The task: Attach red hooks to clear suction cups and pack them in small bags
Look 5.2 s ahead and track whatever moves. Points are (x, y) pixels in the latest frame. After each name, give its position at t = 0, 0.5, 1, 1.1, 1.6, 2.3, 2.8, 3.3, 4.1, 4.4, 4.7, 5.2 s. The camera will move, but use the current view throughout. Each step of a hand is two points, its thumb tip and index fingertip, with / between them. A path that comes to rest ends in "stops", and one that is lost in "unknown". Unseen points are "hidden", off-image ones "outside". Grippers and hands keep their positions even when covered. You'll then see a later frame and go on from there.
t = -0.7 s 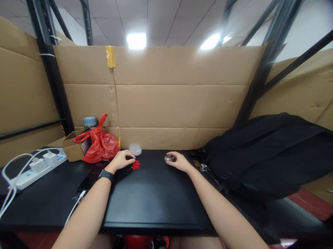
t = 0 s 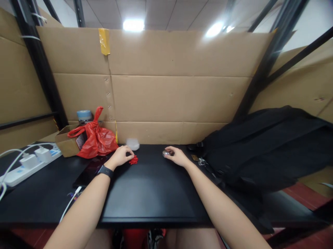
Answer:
clear suction cup: (167, 152) (166, 148) (152, 151) (152, 152) (154, 154) (150, 152) (152, 152) (152, 153) (157, 168) stops
small red hook: hidden (141, 149) (149, 151) (150, 152) (151, 153) (148, 152) (150, 152) (152, 151) (157, 166) stops
left hand: (134, 156)/(134, 157) (141, 149)/(142, 149) (149, 152)/(150, 153) (150, 153)/(151, 153) (151, 154)/(152, 155) (150, 153)/(150, 154) (150, 153)/(150, 153) (150, 152)/(151, 152) (132, 149)/(133, 149) (134, 155)/(135, 154) stops
right hand: (166, 156)/(165, 150) (165, 150)/(165, 146) (152, 157)/(153, 147) (152, 158)/(153, 147) (155, 158)/(153, 147) (152, 159)/(156, 151) (153, 152)/(153, 154) (153, 154)/(154, 157) (159, 155)/(159, 158) (166, 156)/(165, 153) (166, 156)/(165, 152) (166, 153)/(165, 149)

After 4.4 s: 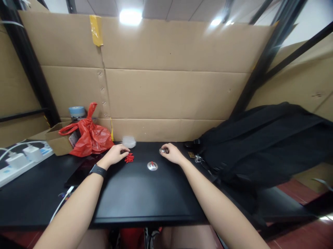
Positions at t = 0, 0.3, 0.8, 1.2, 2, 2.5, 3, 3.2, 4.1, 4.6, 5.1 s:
clear suction cup: (152, 166) (152, 166) (152, 166) (152, 166) (152, 166) (152, 166) (152, 166) (151, 166) (149, 155) (152, 152) (153, 154)
clear suction cup: (163, 151) (163, 150) (163, 148) (153, 148) (145, 150) (147, 150) (143, 156) (143, 153) (147, 155) (150, 152) (152, 154)
small red hook: (152, 165) (152, 165) (152, 165) (152, 165) (152, 165) (152, 165) (152, 165) (154, 162) (155, 156) stops
small red hook: hidden hidden hidden (140, 149) (143, 150) (146, 150) (147, 155) (142, 153) (145, 154) (147, 153) (150, 156)
left hand: (129, 153)/(131, 152) (130, 154)/(131, 155) (131, 151)/(130, 154) (141, 150)/(141, 150) (145, 150)/(146, 152) (145, 148)/(146, 150) (147, 156)/(149, 156) (144, 153)/(145, 153) (146, 154)/(147, 155) (125, 150)/(128, 150) (123, 152)/(129, 149)
right hand: (162, 153)/(162, 150) (162, 153)/(161, 150) (162, 150)/(161, 146) (152, 153)/(151, 146) (144, 157)/(147, 147) (149, 150)/(148, 155) (150, 151)/(149, 156) (151, 164)/(152, 162) (148, 152)/(148, 149) (150, 158)/(149, 149) (152, 160)/(150, 152)

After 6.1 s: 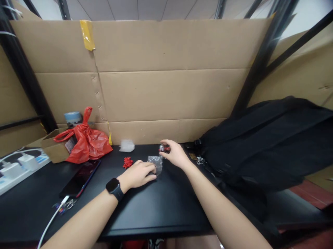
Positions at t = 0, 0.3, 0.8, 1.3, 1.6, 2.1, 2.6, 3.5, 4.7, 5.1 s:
clear suction cup: (164, 148) (162, 160) (160, 164) (152, 162) (148, 157) hidden hidden hidden hidden hidden
clear suction cup: (162, 148) (161, 161) (158, 165) (151, 163) (148, 158) hidden hidden hidden hidden hidden
small red hook: (168, 149) (166, 160) hidden hidden hidden hidden hidden hidden hidden hidden
small clear plastic bag: (155, 164) (150, 159) (148, 159) (147, 159) (148, 161) (152, 161) (149, 156) (147, 159) (144, 159) (142, 145)
left hand: (156, 176)/(155, 175) (154, 175)/(157, 169) (154, 177)/(158, 170) (153, 179)/(158, 171) (153, 179)/(157, 173) (142, 167)/(149, 160) (142, 160)/(142, 163) (142, 159)/(146, 152) (134, 156)/(133, 157) (124, 154)/(127, 155)
right hand: (161, 154)/(159, 144) (161, 170)/(157, 160) (160, 171)/(159, 165) (156, 164)/(155, 160) (152, 158)/(151, 157) (158, 159)/(151, 158) (156, 160)/(156, 162) (152, 158)/(149, 153) (150, 164)/(147, 164) (154, 154)/(151, 148)

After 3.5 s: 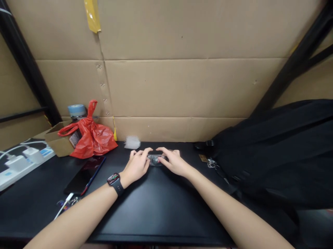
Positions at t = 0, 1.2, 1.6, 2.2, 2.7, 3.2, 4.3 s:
clear suction cup: hidden hidden hidden (169, 152) (168, 149) (153, 154) (154, 158)
small clear plastic bag: (155, 160) (151, 159) (149, 144) stops
left hand: (148, 159)/(153, 151) (139, 155)/(139, 156) (129, 152)/(132, 152) (133, 160)/(134, 159) (137, 153)/(139, 155) (149, 156)/(149, 157) (151, 157)/(153, 157)
right hand: (159, 158)/(156, 152) (157, 165)/(153, 163) (161, 153)/(158, 146) (170, 156)/(167, 152) (168, 153)/(165, 148) (154, 161)/(153, 149) (156, 164)/(155, 150)

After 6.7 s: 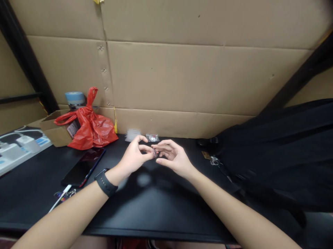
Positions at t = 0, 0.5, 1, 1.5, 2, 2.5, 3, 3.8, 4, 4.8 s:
clear suction cup: (156, 153) (155, 153) (156, 154) (153, 154) (158, 171) (159, 174) stops
clear suction cup: hidden hidden hidden hidden hidden (173, 148) (173, 146) (171, 144) (171, 144) (158, 146)
small red hook: (156, 153) (155, 154) (156, 153) (158, 161) (160, 167) (160, 172) stops
left hand: (157, 153)/(147, 143) (158, 155)/(148, 143) (159, 155)/(152, 145) (157, 159)/(157, 156) (161, 169)/(162, 169) (133, 145)/(136, 145) (134, 148)/(137, 149) (136, 151)/(136, 152) (136, 152)/(136, 152) (150, 148)/(150, 145)
right hand: (156, 162)/(159, 148) (158, 158)/(157, 155) (158, 153)/(158, 158) (160, 153)/(158, 156) (166, 147)/(165, 149) (173, 151)/(171, 148) (172, 147)/(174, 140) (171, 147)/(172, 142) (171, 147)/(171, 142) (159, 153)/(159, 143)

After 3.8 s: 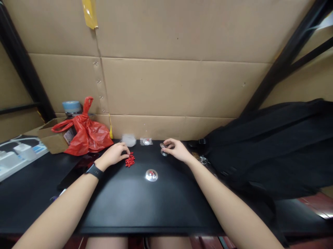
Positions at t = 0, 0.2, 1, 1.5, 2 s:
clear suction cup: (163, 147) (163, 147) (149, 149) (147, 153) (146, 152)
left hand: (130, 155)/(131, 156) (131, 156)/(131, 156) (142, 151)/(143, 148) (147, 153)/(147, 155) (144, 153)/(145, 154)
right hand: (163, 150)/(164, 145) (163, 150)/(163, 145) (150, 155)/(150, 146) (147, 161)/(148, 149) (146, 157)/(148, 154)

